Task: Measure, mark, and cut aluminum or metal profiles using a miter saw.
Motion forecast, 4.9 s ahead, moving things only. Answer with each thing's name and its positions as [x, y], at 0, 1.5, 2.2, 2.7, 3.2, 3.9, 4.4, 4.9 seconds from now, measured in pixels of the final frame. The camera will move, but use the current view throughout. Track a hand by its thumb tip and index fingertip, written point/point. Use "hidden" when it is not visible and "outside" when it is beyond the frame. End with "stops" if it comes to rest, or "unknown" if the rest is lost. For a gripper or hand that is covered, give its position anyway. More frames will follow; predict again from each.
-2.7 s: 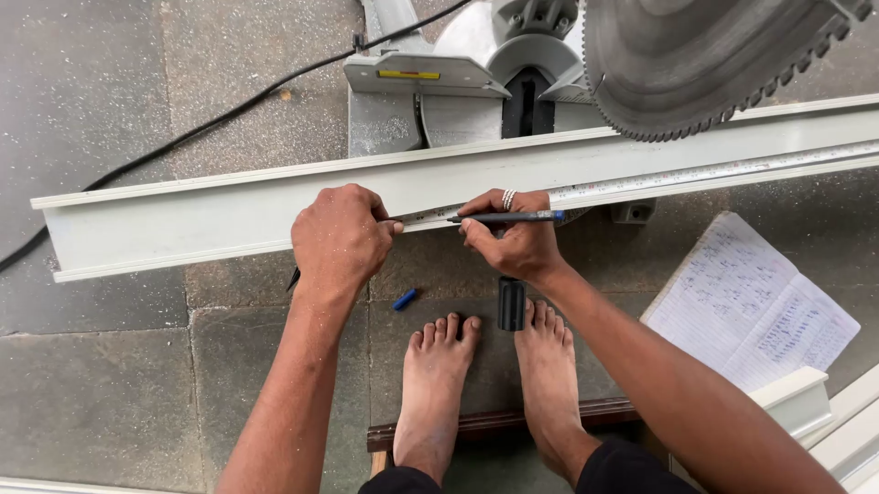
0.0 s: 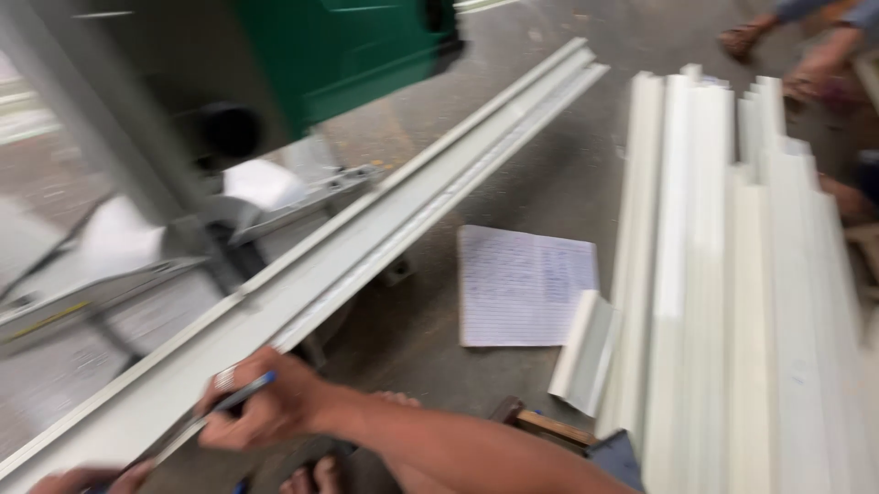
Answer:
black pen with blue end: [239, 395] [258, 405] [228, 396] [236, 397] [240, 402] [243, 423] stops
blue and white tape measure: hidden [156, 478] [116, 474] [105, 493] outside [143, 493] outside outside
right hand: [212, 417]/[233, 415] [221, 433]/[217, 430] [203, 409]/[224, 416] [208, 421]/[209, 415] [208, 427]/[211, 420] [204, 449]/[200, 446] [196, 455]/[191, 453] [197, 456]/[195, 453]

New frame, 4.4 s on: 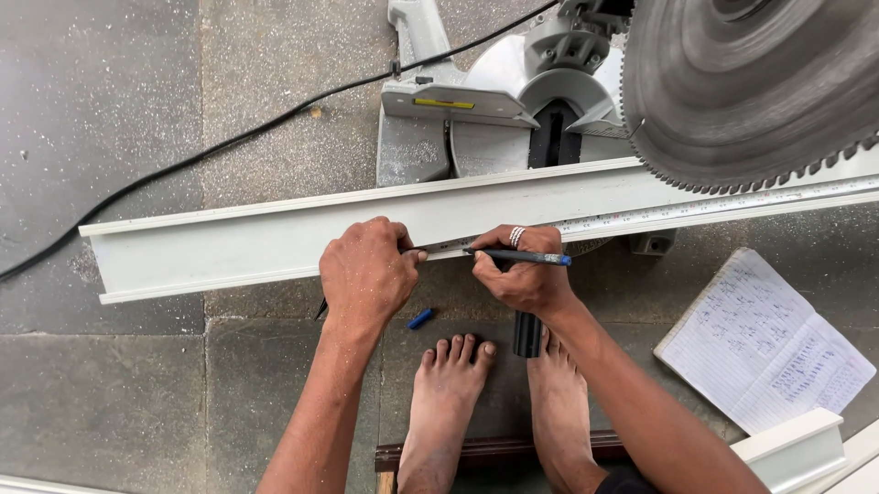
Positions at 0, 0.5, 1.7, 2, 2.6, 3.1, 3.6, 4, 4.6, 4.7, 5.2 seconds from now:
black pen with blue end: [519, 255] [524, 258] [520, 254] [522, 254] [524, 253] [538, 268] [569, 346] [596, 349] [667, 327] [682, 332] [704, 349]
blue and white tape measure: [422, 250] [422, 251] [424, 252] [424, 252] [426, 254] [427, 256] [430, 254] [431, 251] [458, 211] [481, 210] [413, 194]
left hand: [423, 255]/[402, 258] [423, 257]/[403, 258] [422, 258]/[403, 260] [424, 259]/[403, 260] [423, 261]/[402, 262] [423, 261]/[405, 261] [425, 257]/[405, 258] [425, 258]/[407, 259] [567, 336]/[559, 333] [563, 317]/[567, 331] [522, 322]/[533, 326]
right hand: [481, 253]/[477, 248] [482, 254]/[479, 251] [477, 254]/[475, 252] [478, 255]/[474, 252] [479, 258]/[475, 254] [489, 276]/[484, 274] [522, 346]/[515, 342] [548, 340]/[542, 333] [681, 292]/[640, 270] [690, 298]/[654, 275] [725, 319]/[687, 296]

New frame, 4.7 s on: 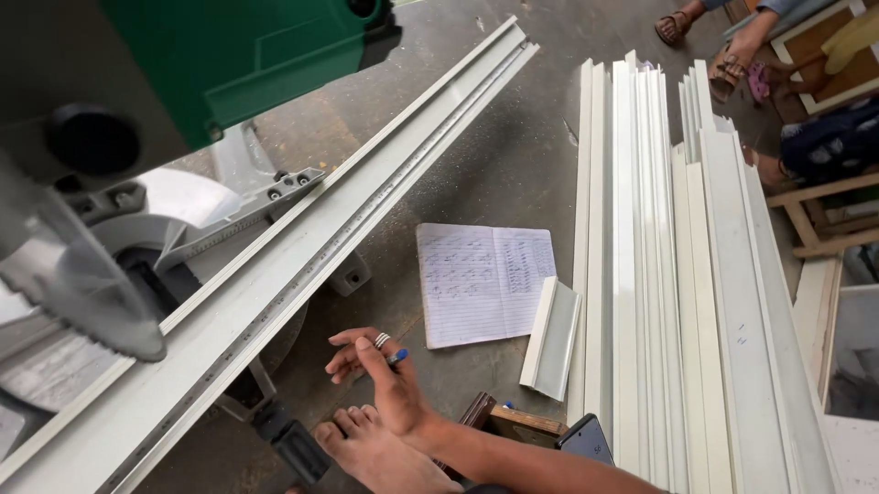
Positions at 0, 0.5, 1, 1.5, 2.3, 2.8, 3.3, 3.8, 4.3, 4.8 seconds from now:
black pen with blue end: [387, 362] [419, 350] [452, 337] [428, 331] [426, 335] [424, 338] [422, 340] [420, 343] [420, 344] [438, 312]
blue and white tape measure: [151, 442] [112, 467] outside outside outside outside outside outside outside outside
left hand: [327, 426]/[346, 428] [345, 432]/[356, 425] outside outside outside stops
right hand: [363, 339]/[334, 344] [406, 321]/[377, 326] [434, 314]/[415, 317] [414, 305]/[393, 307] [411, 309]/[387, 309] [408, 313]/[384, 314] [405, 315]/[381, 318] [402, 317]/[378, 320] [402, 319]/[378, 322] [413, 285]/[398, 287]

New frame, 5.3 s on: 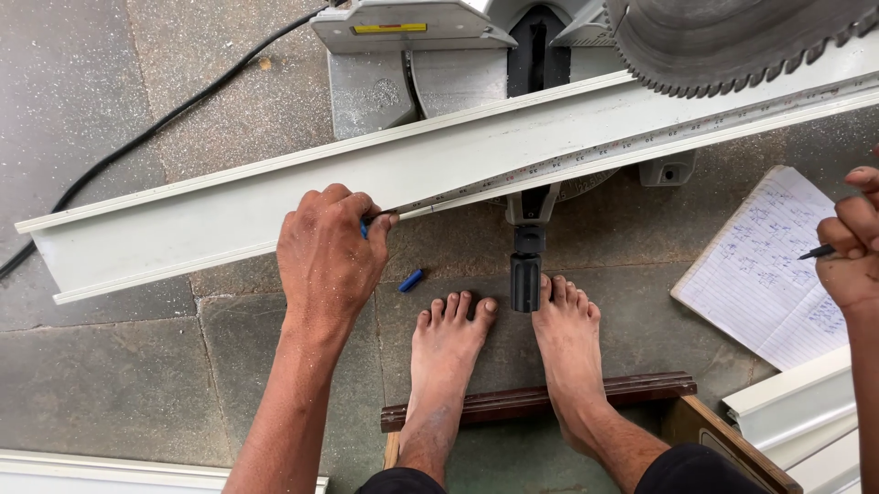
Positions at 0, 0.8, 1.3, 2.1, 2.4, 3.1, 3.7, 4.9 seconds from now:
blue and white tape measure: [365, 228] [363, 226] [360, 220] [361, 221] [361, 222] [359, 225] [359, 227] [414, 196]
left hand: [390, 220]/[371, 218] [389, 219]/[369, 223] [389, 216]/[368, 219] [387, 214]/[367, 216] [388, 215]/[370, 217] [386, 217]/[368, 217] [387, 219]/[369, 221] [527, 273]/[548, 279]

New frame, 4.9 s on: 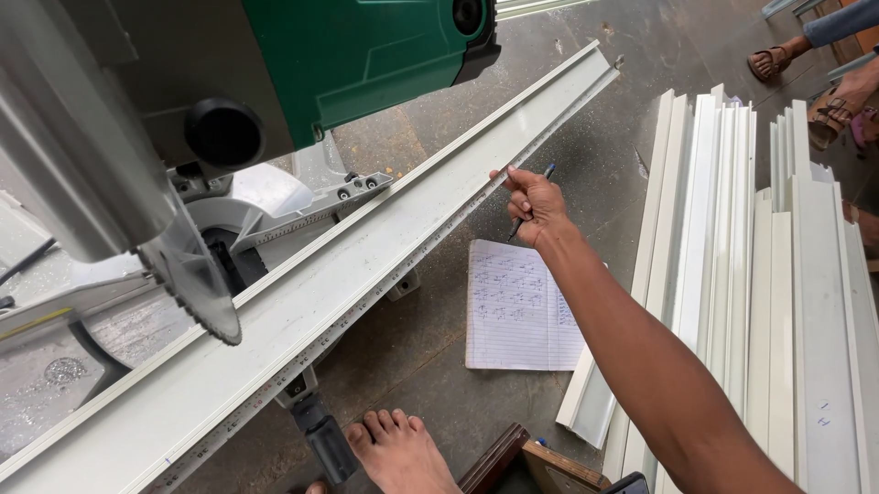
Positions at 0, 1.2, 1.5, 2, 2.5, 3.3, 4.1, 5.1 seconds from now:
black pen with blue end: [533, 199] [509, 267] [501, 274] [512, 267] [449, 293] [248, 451] [243, 449] [240, 442]
blue and white tape measure: [206, 447] outside outside outside outside outside stops
left hand: [366, 435]/[387, 426] outside outside outside outside outside outside outside
right hand: [511, 166]/[512, 173] [411, 471]/[387, 440] [404, 477]/[381, 441] [411, 469]/[394, 436] [353, 436]/[346, 414] [201, 480]/[194, 481] [192, 480]/[193, 481] [192, 475]/[193, 479]

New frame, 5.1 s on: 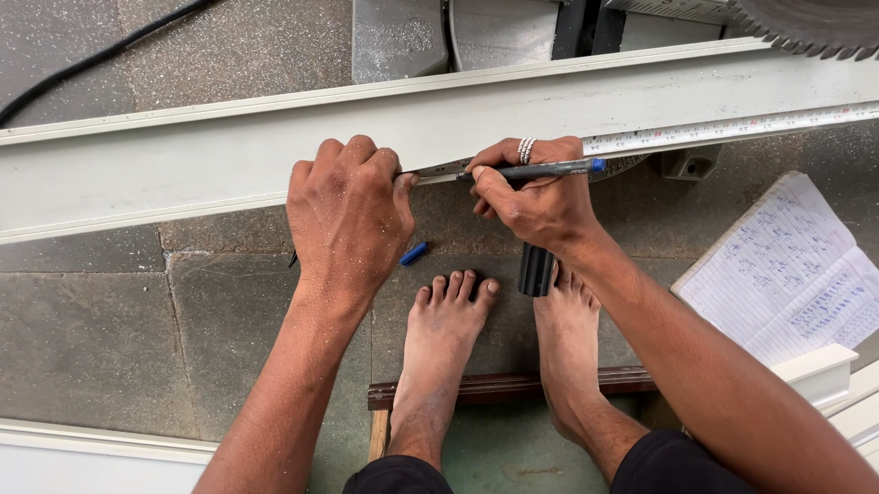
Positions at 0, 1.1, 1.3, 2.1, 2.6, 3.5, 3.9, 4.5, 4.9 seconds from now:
black pen with blue end: [533, 172] [630, 224] [735, 241] outside outside [607, 340] [484, 277] [527, 230] [574, 191]
blue and white tape measure: [415, 173] [409, 171] [408, 170] [381, 193] [365, 225] [412, 279] [468, 285] [522, 243] [565, 206]
left hand: [403, 180]/[386, 179] [403, 178]/[385, 178] [402, 179]/[384, 182] [409, 183]/[389, 185] [421, 221]/[391, 232] [470, 246]/[400, 197] [432, 235]/[463, 245] [457, 293]/[469, 268] [443, 292]/[459, 266]
right hand: [481, 167]/[471, 171] [583, 207]/[568, 210] [706, 206]/[673, 226] outside outside [559, 378]/[543, 341] [455, 328]/[484, 249] [513, 279]/[537, 225] [555, 233]/[580, 184]

